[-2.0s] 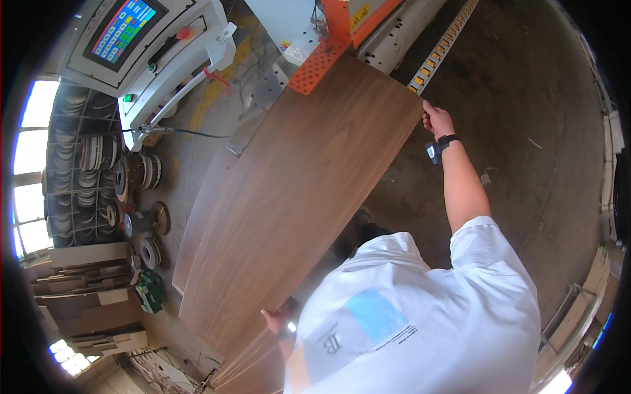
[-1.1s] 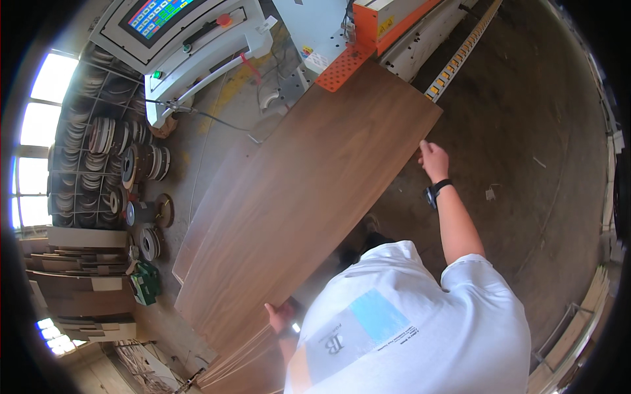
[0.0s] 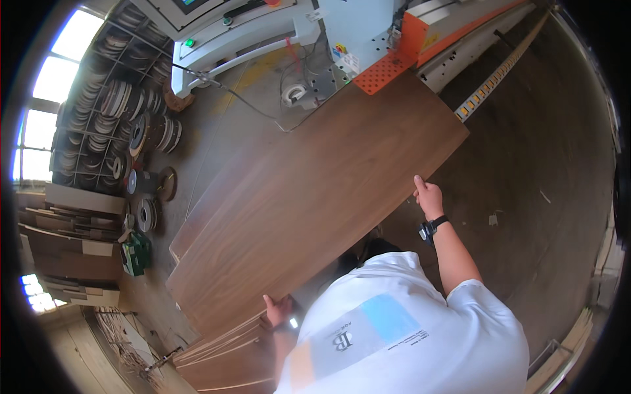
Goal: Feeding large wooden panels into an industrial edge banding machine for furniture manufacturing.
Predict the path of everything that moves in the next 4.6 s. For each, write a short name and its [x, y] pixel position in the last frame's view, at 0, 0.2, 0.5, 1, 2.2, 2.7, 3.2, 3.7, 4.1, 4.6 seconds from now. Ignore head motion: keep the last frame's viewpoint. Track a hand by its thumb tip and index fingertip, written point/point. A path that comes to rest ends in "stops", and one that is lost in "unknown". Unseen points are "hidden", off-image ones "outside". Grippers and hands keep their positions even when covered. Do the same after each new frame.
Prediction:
large walnut-grain wooden panel: [320, 202] [323, 200] [332, 191] [327, 188] [322, 193] [349, 173] [394, 146] [423, 118] [439, 97] [455, 99]
left hand: [263, 294]/[276, 291] [264, 293]/[277, 289] [276, 285]/[288, 282] [309, 266]/[322, 268] [284, 296]/[289, 293] [310, 316]/[311, 316] [307, 298]/[309, 297] [317, 308]/[317, 307] [332, 315]/[332, 314] [343, 333]/[345, 330]
right hand: [416, 175]/[416, 194] [419, 173]/[419, 192] [433, 158]/[434, 178] [456, 128]/[458, 145] [331, 247]/[337, 252] [326, 245]/[334, 255] [362, 212]/[367, 225] [394, 178]/[395, 192] [414, 150]/[413, 161] [414, 153]/[412, 158]

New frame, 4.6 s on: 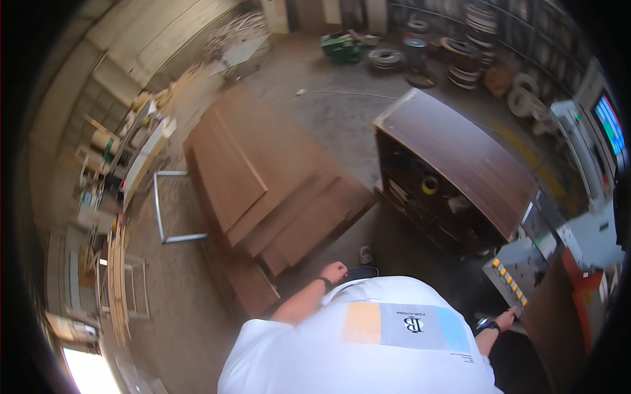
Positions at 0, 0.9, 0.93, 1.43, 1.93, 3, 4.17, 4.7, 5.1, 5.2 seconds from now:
large walnut-grain wooden panel: [225, 165] [225, 165] [225, 165] [228, 177] [223, 169] [270, 145] [394, 141] [447, 181] [461, 196] [458, 199]
left hand: [345, 266]/[346, 267] [270, 254]/[273, 257] [265, 253]/[268, 255] [230, 230]/[231, 233] [231, 221]/[234, 228] [315, 205]/[325, 206] [324, 172]/[329, 178] [372, 182]/[372, 187] [395, 201]/[396, 207] [395, 203]/[395, 208]
right hand: [516, 304]/[508, 306] [393, 252]/[399, 259] [388, 249]/[394, 255] [377, 250]/[380, 257] [367, 250]/[369, 254] [349, 190]/[349, 194] [491, 223]/[484, 237] [501, 302]/[491, 309] [525, 247]/[527, 246] [524, 229]/[526, 228]

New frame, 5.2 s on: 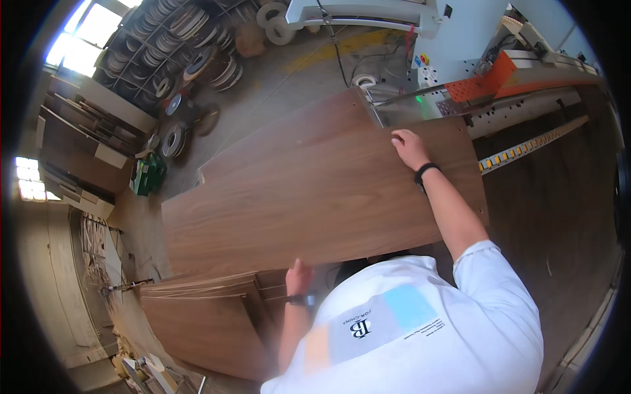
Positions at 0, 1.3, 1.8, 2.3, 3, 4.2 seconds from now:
large walnut-grain wooden panel: [323, 202] [310, 203] [338, 191] [359, 174] [384, 167] [378, 169]
left hand: [299, 258]/[304, 259] [274, 262]/[282, 263] [247, 257]/[261, 260] [275, 250]/[286, 251] [302, 242]/[312, 243] [257, 257]/[264, 262]
right hand: [397, 137]/[396, 133] [407, 127]/[408, 128] [451, 224]/[447, 242] [468, 185]/[464, 202] [493, 171]/[488, 188] [418, 200]/[418, 215]

